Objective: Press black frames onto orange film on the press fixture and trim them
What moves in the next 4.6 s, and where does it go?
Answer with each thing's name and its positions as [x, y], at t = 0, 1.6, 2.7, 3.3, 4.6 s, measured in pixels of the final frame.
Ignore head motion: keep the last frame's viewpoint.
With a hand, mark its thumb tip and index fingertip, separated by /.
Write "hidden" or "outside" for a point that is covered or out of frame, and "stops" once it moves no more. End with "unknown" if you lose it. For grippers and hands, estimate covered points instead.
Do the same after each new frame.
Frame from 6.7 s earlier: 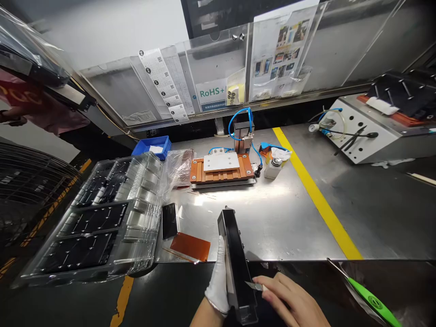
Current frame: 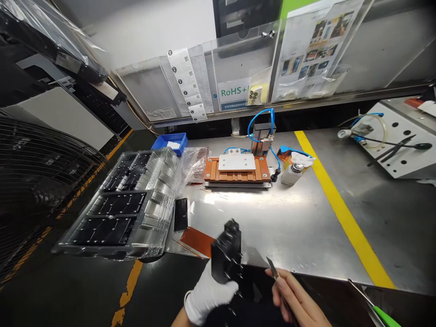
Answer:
black plastic frame: [228, 263] [253, 285] [239, 278] [241, 269] [231, 262]
slim metal utility knife: [276, 275] [271, 265] [291, 275] [268, 276] [266, 282]
left hand: [235, 279]/[235, 246] [241, 285]/[239, 261] [238, 304]/[249, 278] [233, 275]/[229, 249] [217, 268]/[229, 246]
right hand: [278, 279]/[264, 274] [282, 268]/[272, 274] [289, 269]/[275, 262] [269, 286]/[266, 296] [262, 279]/[256, 289]

